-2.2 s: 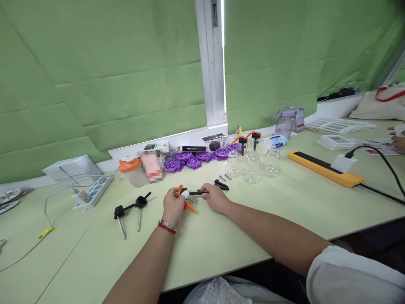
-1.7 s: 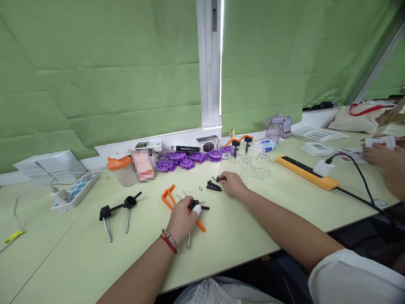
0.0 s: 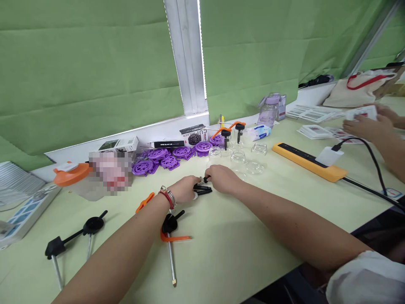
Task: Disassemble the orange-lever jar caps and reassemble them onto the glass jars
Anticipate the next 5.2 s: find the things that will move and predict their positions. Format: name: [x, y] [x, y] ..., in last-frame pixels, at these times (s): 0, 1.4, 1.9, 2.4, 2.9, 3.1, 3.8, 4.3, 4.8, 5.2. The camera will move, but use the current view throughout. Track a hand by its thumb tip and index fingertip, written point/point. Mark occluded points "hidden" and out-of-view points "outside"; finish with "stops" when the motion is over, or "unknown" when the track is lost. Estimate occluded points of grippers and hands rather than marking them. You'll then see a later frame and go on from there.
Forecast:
black jar cap with metal spout: [170, 223] [170, 223] [170, 223] [170, 223] [169, 227] [170, 228] [166, 222] [161, 211] [178, 184] [177, 187]
orange lever: [174, 238] [174, 238] [174, 238] [174, 238] [165, 260] [162, 261] [145, 230] [147, 218] [127, 209] [126, 211]
black pump tube: [206, 178] [201, 185] [201, 184] [202, 185] [202, 185] [202, 185] [202, 185] [202, 185] hidden hidden
left hand: [192, 194]/[203, 186] [196, 193]/[203, 186] [193, 191]/[205, 184] [161, 211]/[160, 210] [167, 238]/[165, 220] [167, 241]/[167, 219] [152, 240]/[155, 212] [151, 229]/[155, 208] [122, 217]/[127, 209] [129, 212]/[133, 206]
right hand: [210, 179]/[207, 180] [209, 190]/[204, 186] [207, 191]/[203, 182] [184, 205]/[184, 209] [176, 233]/[183, 234] [170, 235]/[178, 235] [165, 208]/[163, 213] [155, 222]/[158, 210] [172, 193]/[176, 182] [173, 194]/[173, 187]

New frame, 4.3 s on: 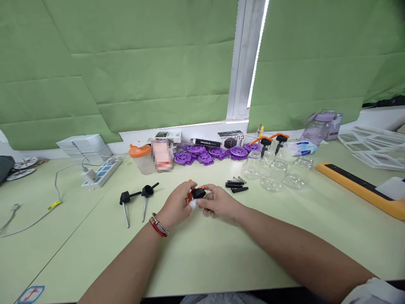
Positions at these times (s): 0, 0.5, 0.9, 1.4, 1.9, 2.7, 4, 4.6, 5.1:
black jar cap with metal spout: [199, 193] [216, 175] [214, 177] [216, 177] [217, 175] [217, 175] [213, 175] [155, 200] [160, 201]
orange lever: [190, 194] [171, 184] [173, 184] [183, 190] [186, 196] [184, 194] [172, 191] stops
left hand: [194, 202]/[198, 187] [169, 189]/[172, 185] [178, 185]/[179, 182] [179, 191]/[187, 187] [188, 186]/[187, 190] [188, 184]/[186, 192] [211, 172]/[209, 173] [163, 193]/[159, 194] [164, 193]/[159, 195]
right hand: [199, 198]/[199, 191] [214, 179]/[217, 172] [215, 180]/[214, 175] [217, 179]/[218, 177] [218, 177]/[219, 174] [217, 177]/[219, 174] [217, 180]/[216, 167] [233, 166]/[233, 149] [278, 140]/[273, 131]

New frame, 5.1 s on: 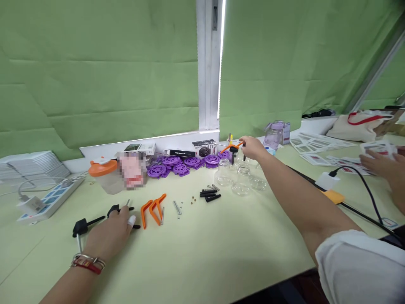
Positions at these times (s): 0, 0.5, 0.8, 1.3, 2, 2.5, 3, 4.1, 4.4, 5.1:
black jar cap with orange lever and spout: [234, 149] [235, 148] [233, 132] [186, 191] [159, 206] [149, 210] [151, 207] [157, 192] [160, 199] [154, 215]
clear glass jar: [233, 163] [235, 163] [233, 149] [187, 208] [165, 221] [161, 221] [161, 218] [175, 216] [187, 199] [180, 220]
clear glass jar: [258, 179] [258, 179] [258, 179] [258, 179] [251, 170] stops
black pump tube: hidden hidden [228, 146] hidden hidden hidden hidden [170, 205] [186, 195] [183, 215]
left hand: [132, 215]/[128, 217] [126, 213]/[120, 214] [141, 209]/[137, 195] [194, 208]/[190, 191] [178, 228]/[177, 217] [170, 227]/[167, 204] [170, 223]/[167, 203] [180, 214]/[181, 202] [179, 223]/[183, 209] [155, 198]/[156, 214]
right hand: [242, 149]/[239, 141] [233, 155]/[234, 147] [226, 140]/[230, 130] [178, 205]/[175, 183] [242, 176]/[262, 160] [250, 149]/[243, 156] unknown

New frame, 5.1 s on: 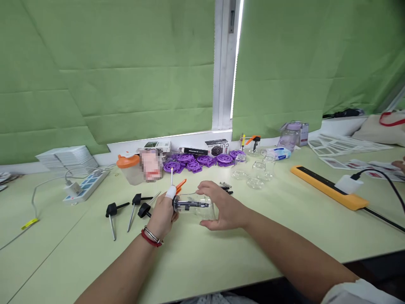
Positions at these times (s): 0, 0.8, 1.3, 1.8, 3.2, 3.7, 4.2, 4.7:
black jar cap with orange lever and spout: [175, 202] [173, 200] [158, 194] [164, 194] [189, 213] stops
clear glass jar: [197, 207] [196, 199] [214, 184] [273, 181] [270, 183] stops
black pump tube: [199, 204] [196, 199] [179, 186] [185, 183] [207, 211] [204, 212] stops
left hand: [176, 187]/[176, 201] [172, 186]/[175, 199] [158, 181]/[158, 193] [163, 182]/[165, 190] [194, 218]/[190, 211] stops
right hand: [203, 220]/[198, 191] [207, 204]/[202, 183] [226, 193]/[218, 176] [265, 191]/[282, 182] [205, 213]/[203, 215] [202, 215]/[201, 208] stops

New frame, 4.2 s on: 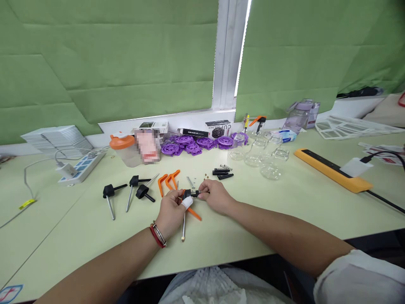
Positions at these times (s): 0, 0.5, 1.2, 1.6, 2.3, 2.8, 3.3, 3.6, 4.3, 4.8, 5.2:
black jar cap with orange lever and spout: [187, 195] [187, 195] [187, 195] [186, 194] [187, 195] [187, 194] [187, 194] [187, 194] [177, 201] stops
left hand: [193, 197]/[190, 193] [193, 197]/[190, 193] [192, 197]/[189, 192] [192, 198]/[190, 193] [193, 198]/[190, 193] [192, 197]/[189, 193] [192, 197]/[190, 194] [192, 197]/[189, 193] [183, 205]/[181, 204] stops
right hand: [199, 196]/[199, 192] [199, 196]/[199, 192] [199, 196]/[200, 192] [200, 195]/[199, 190] [199, 196]/[199, 192] [199, 196]/[199, 190] [199, 196]/[199, 193] [199, 195]/[200, 191] [201, 198]/[202, 200] [196, 191]/[195, 192] [197, 189]/[198, 192]

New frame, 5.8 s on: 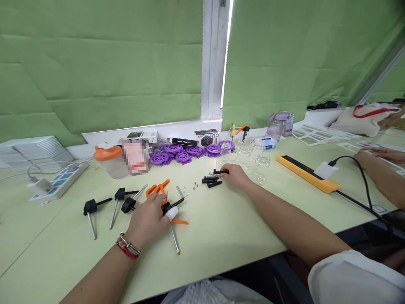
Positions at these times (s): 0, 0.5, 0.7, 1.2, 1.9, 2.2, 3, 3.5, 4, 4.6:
black pump tube: [220, 171] [215, 171] [216, 169] [217, 169] [210, 169] stops
left hand: [174, 208]/[168, 202] [173, 209]/[168, 202] [174, 208]/[167, 204] [174, 208]/[166, 204] [174, 208]/[166, 208] [174, 209]/[167, 207] stops
right hand: [221, 174]/[220, 174] [220, 171]/[216, 173] [220, 170]/[217, 171] [222, 169]/[220, 169] [214, 170]/[212, 170] [208, 171]/[208, 171] [205, 171]/[207, 171] [206, 171]/[206, 171] [210, 166]/[209, 168] [213, 170]/[214, 173]

